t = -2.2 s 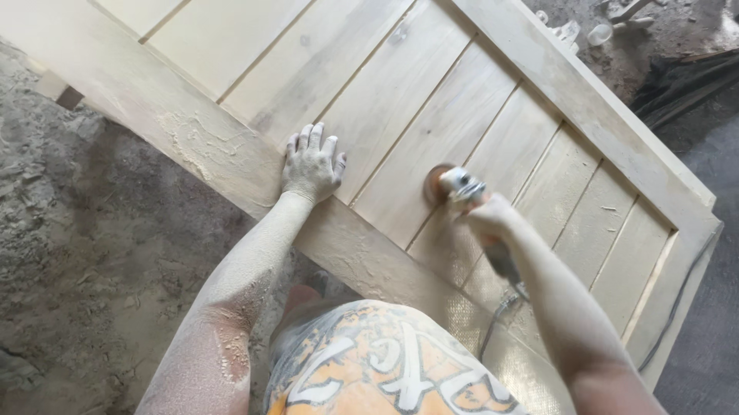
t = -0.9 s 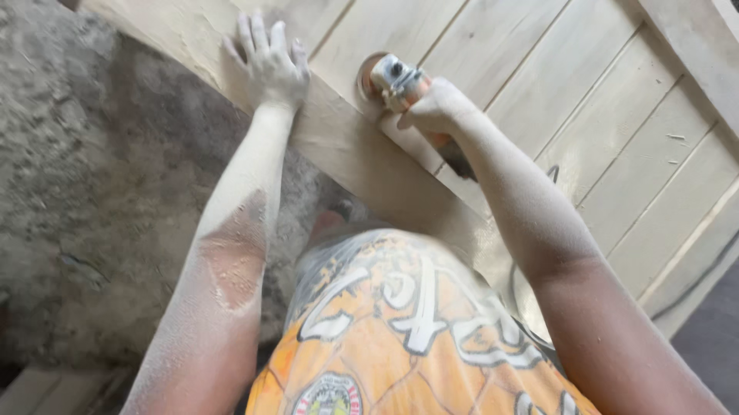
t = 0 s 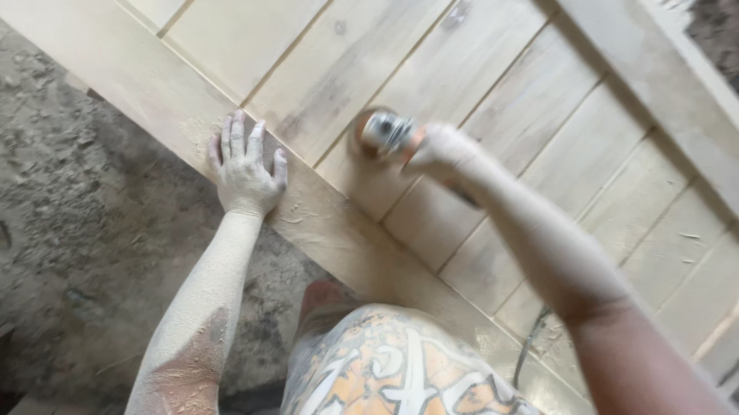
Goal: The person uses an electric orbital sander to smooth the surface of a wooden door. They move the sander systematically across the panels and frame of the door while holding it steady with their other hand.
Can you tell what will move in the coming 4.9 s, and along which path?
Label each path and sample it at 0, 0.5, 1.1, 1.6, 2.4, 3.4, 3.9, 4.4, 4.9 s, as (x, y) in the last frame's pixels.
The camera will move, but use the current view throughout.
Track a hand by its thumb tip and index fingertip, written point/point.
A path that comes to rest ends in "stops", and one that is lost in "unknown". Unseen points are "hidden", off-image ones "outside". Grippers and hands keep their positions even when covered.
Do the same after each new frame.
orange corded electric sander: (416, 150) (554, 44) (477, 217) (606, 106) (536, 143) (403, 179) (513, 29) (477, 137) (346, 172)
left hand: (278, 148)/(257, 120) (274, 152)/(255, 125) (274, 152)/(255, 122) (276, 151)/(256, 122) (277, 151)/(257, 122) (274, 153)/(255, 122) (273, 154)/(255, 125) (275, 152)/(256, 120) (266, 146)/(241, 116)
right hand: (404, 171)/(406, 151) (524, 37)/(532, 23) (462, 237)/(463, 213) (580, 102)/(593, 89) (511, 152)/(522, 137) (390, 198)/(396, 178) (483, 29)/(492, 19) (453, 138)/(463, 127) (321, 186)/(337, 163)

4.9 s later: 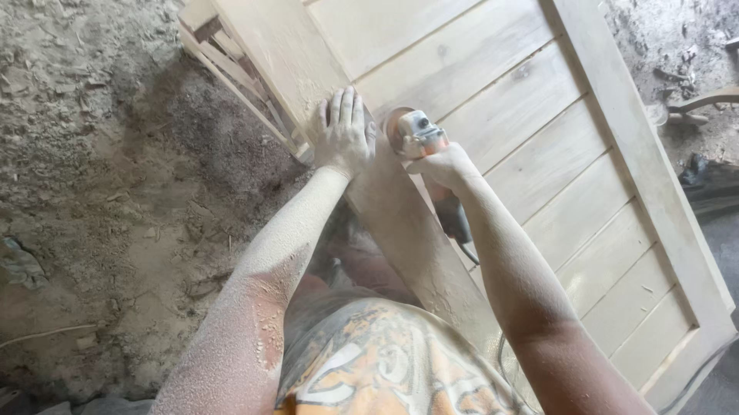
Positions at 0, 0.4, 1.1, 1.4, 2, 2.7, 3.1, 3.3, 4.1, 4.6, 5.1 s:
orange corded electric sander: (432, 164) (440, 92) (547, 57) (450, 130) (470, 183) (482, 41) (565, 74) (550, 129) outside outside outside
left hand: (371, 123)/(354, 94) (374, 131)/(359, 96) (376, 130)/(369, 104) (367, 136)/(359, 108) (236, 344)/(228, 352) (226, 253)/(215, 250) (255, 273)/(247, 273) (272, 231)/(266, 220) (389, 231)/(381, 189) (526, 398)/(545, 369) outside
right hand: (410, 169)/(421, 157) (414, 89)/(424, 82) (526, 42)/(533, 37) (429, 139)/(438, 131) (446, 175)/(456, 165) (460, 41)/(465, 33) (554, 60)/(559, 60) (530, 119)/(535, 115) outside/(636, 412) outside outside

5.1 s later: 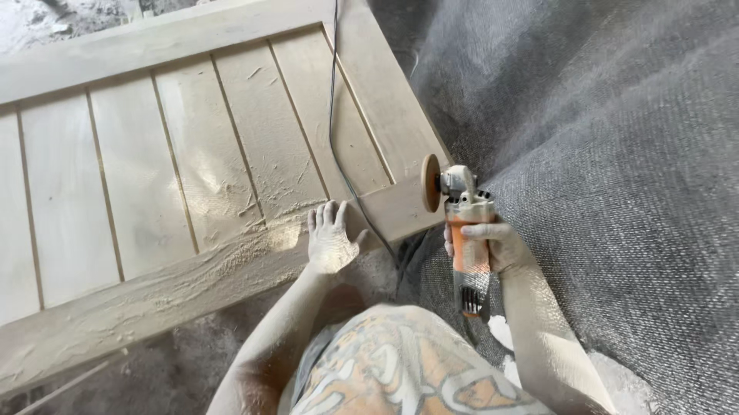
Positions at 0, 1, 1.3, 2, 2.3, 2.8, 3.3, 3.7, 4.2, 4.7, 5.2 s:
orange corded electric sander: (466, 231) (452, 150) (513, 119) (555, 67) (520, 73) (404, 83) (333, 62) (322, 97) (327, 116) (316, 65) (360, 157)
left hand: (363, 227)/(341, 197) (362, 209)/(338, 190) (395, 189)/(390, 174) (463, 175)/(458, 170) (394, 181)/(384, 178) (380, 177)/(363, 176) (364, 190)/(348, 200) (367, 189)/(349, 200) (364, 190)/(348, 199) (364, 190)/(349, 199) (359, 213)/(352, 214)
right hand: (462, 232)/(453, 210) (452, 153)/(439, 139) (514, 122)/(496, 107) (550, 68)/(528, 60) (512, 76)/(492, 70) (403, 98)/(389, 94) (333, 76)/(326, 74) (325, 114)/(316, 113) (330, 133)/(321, 130) (306, 82)/(303, 77) (345, 176)/(340, 169)

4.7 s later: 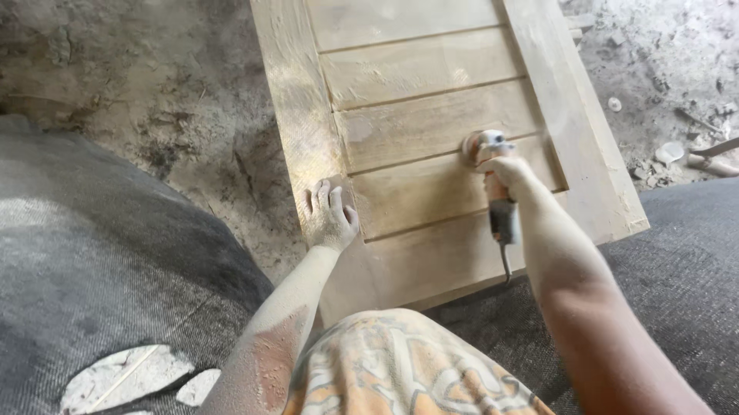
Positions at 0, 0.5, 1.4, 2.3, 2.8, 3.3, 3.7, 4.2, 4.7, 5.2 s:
orange corded electric sander: (497, 182) (386, 212) (359, 217) (431, 185) (514, 167) (496, 168) (520, 173) (566, 162) (534, 198) (565, 168)
left hand: (347, 208)/(338, 190) (323, 199)/(323, 192) (318, 196)/(319, 190) (323, 198)/(322, 189) (331, 202)/(320, 184) (333, 198)/(319, 181) stops
right hand: (478, 169)/(485, 167) (367, 192)/(377, 191) (339, 199)/(348, 201) (408, 187)/(418, 184) (493, 164)/(501, 160) (473, 170)/(479, 162) (497, 171)/(506, 165) (545, 155)/(551, 154) (515, 197)/(520, 191) (545, 165)/(548, 161)

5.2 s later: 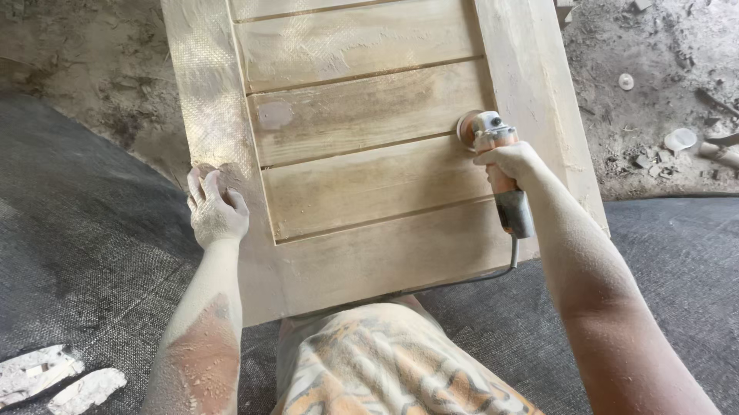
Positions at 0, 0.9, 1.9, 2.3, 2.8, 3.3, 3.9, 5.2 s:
orange corded electric sander: (501, 168) (437, 161) (357, 169) (417, 169) (480, 151) (453, 162) (462, 176) (276, 186)
right hand: (478, 163)/(485, 159) (413, 164)/(427, 148) (329, 169)/(339, 156) (397, 168)/(406, 160) (454, 141)/(462, 135) (425, 163)/(440, 150) (442, 162)/(451, 156) (257, 179)/(270, 176)

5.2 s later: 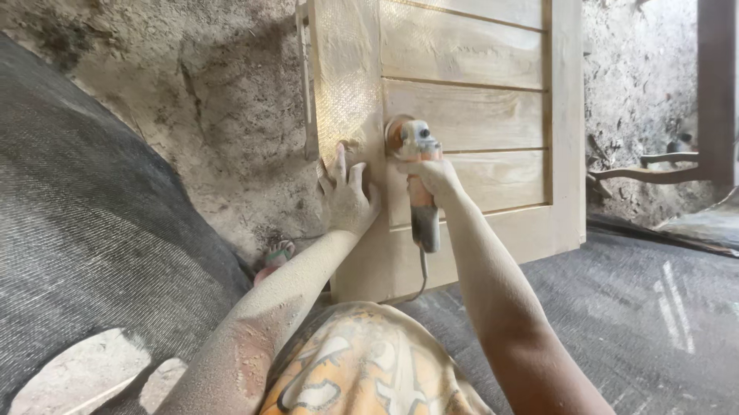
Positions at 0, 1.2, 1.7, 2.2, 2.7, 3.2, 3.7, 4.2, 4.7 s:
orange corded electric sander: (419, 179) (434, 211) (495, 205) (548, 198) (564, 201) (546, 221) (447, 217) (521, 228) (530, 207)
right hand: (403, 169)/(408, 167) (416, 202)/(420, 198) (479, 202)/(483, 198) (534, 193)/(536, 188) (550, 193)/(551, 185) (532, 216)/(532, 208) (440, 224)/(442, 202) (506, 224)/(508, 217) (520, 197)/(523, 193)

